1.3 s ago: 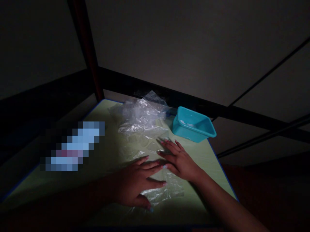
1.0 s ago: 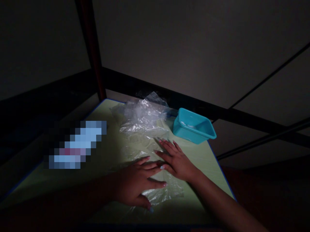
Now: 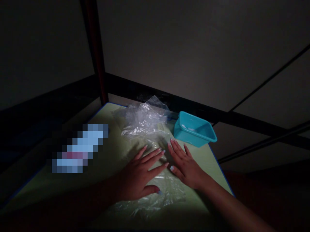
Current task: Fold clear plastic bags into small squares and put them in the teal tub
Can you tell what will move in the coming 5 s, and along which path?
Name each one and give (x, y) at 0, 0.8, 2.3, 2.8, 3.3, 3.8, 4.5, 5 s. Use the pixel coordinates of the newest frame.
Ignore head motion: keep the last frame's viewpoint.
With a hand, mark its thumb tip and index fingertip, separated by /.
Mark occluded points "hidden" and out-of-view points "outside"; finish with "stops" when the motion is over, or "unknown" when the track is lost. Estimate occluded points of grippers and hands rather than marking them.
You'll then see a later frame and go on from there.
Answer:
clear plastic bag: (151, 177) (148, 180) (147, 179) (151, 180) (151, 179) (147, 178) (146, 176) (139, 178)
left hand: (158, 192)/(168, 166) (153, 196)/(163, 163) (147, 164)/(148, 145) (146, 191)/(155, 155) (143, 191)/(152, 150) (142, 197)/(156, 158) (146, 180)/(153, 149) (148, 153)/(154, 144)
right hand: (168, 166)/(167, 145) (160, 179)/(161, 151) (163, 185)/(163, 156) (162, 181)/(163, 153) (169, 191)/(168, 152) (171, 196)/(167, 154) (170, 205)/(163, 160) outside/(144, 208)

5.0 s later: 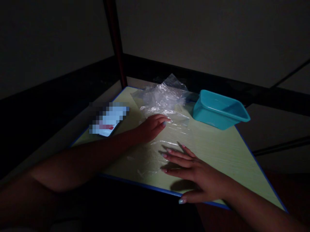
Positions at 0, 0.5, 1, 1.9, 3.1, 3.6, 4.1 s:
clear plastic bag: (157, 147) (162, 146) (166, 144) (164, 145) (164, 145) (164, 144) (163, 139)
left hand: (166, 123)/(171, 121) (165, 122)/(171, 122) (165, 126)/(173, 123) (160, 116)/(163, 131) (172, 135)/(161, 139) (168, 133)/(157, 135) (165, 124)/(156, 129)
right hand: (181, 204)/(162, 172) (155, 231)/(138, 190) (149, 221)/(138, 180) (173, 157)/(163, 150) (164, 169)/(158, 150) (170, 159)/(168, 143) (177, 155)/(176, 138)

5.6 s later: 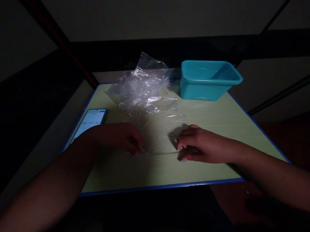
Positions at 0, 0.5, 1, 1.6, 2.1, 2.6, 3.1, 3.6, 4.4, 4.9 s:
clear plastic bag: (157, 135) (157, 140) (156, 139) (156, 138) (155, 138) (156, 140) (156, 141) (160, 140) (152, 143) (151, 147)
left hand: (139, 156)/(140, 155) (141, 156)/(138, 158) (141, 140)/(138, 142) (140, 140)/(137, 140) (143, 137)/(141, 138) (152, 137)/(152, 142) (155, 136)/(156, 133) (157, 160)/(162, 126) (155, 136)/(152, 109) (148, 124)/(150, 113)
right hand: (181, 159)/(180, 154) (182, 164)/(182, 156) (179, 157)/(182, 153) (179, 152)/(184, 156) (176, 166)/(168, 147) (179, 200)/(153, 173) (178, 179)/(160, 161) (182, 156)/(168, 129) (182, 160)/(168, 133) (188, 178)/(167, 148)

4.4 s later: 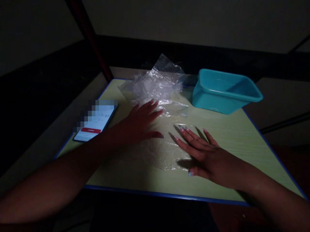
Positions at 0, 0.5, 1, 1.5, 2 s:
clear plastic bag: (157, 146) (156, 150) (158, 149) (154, 151) (152, 152)
left hand: (162, 140)/(163, 112) (156, 126)/(159, 115) (155, 128)/(160, 120) (157, 121)/(160, 117) (153, 121)/(153, 112)
right hand: (186, 169)/(176, 139) (191, 190)/(172, 154) (187, 171)/(176, 140) (190, 179)/(173, 145) (190, 179)/(173, 146)

